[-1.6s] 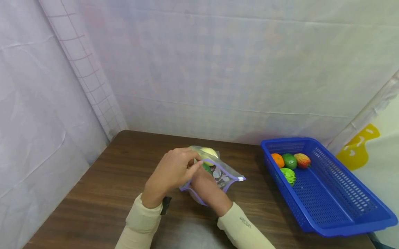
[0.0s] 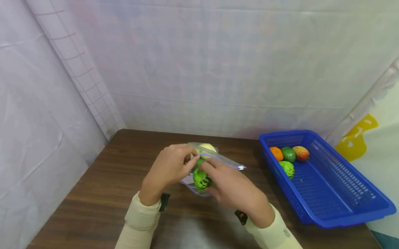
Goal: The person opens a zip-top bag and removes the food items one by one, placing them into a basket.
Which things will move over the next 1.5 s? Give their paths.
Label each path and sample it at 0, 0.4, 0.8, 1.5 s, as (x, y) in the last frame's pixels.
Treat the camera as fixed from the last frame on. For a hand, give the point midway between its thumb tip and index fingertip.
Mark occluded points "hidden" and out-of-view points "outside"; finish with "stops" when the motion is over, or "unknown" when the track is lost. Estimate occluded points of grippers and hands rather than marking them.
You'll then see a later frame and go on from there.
bumpy green custard apple: (201, 180) (213, 173) (227, 167) hidden
right hand: (199, 178) (211, 176) (225, 172) unknown

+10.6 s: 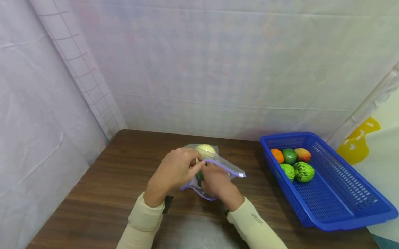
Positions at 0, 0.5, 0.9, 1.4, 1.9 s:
dark green avocado: (200, 175) (201, 176) (204, 177) (213, 180) hidden
right hand: (201, 174) (202, 175) (203, 177) (209, 181) unknown

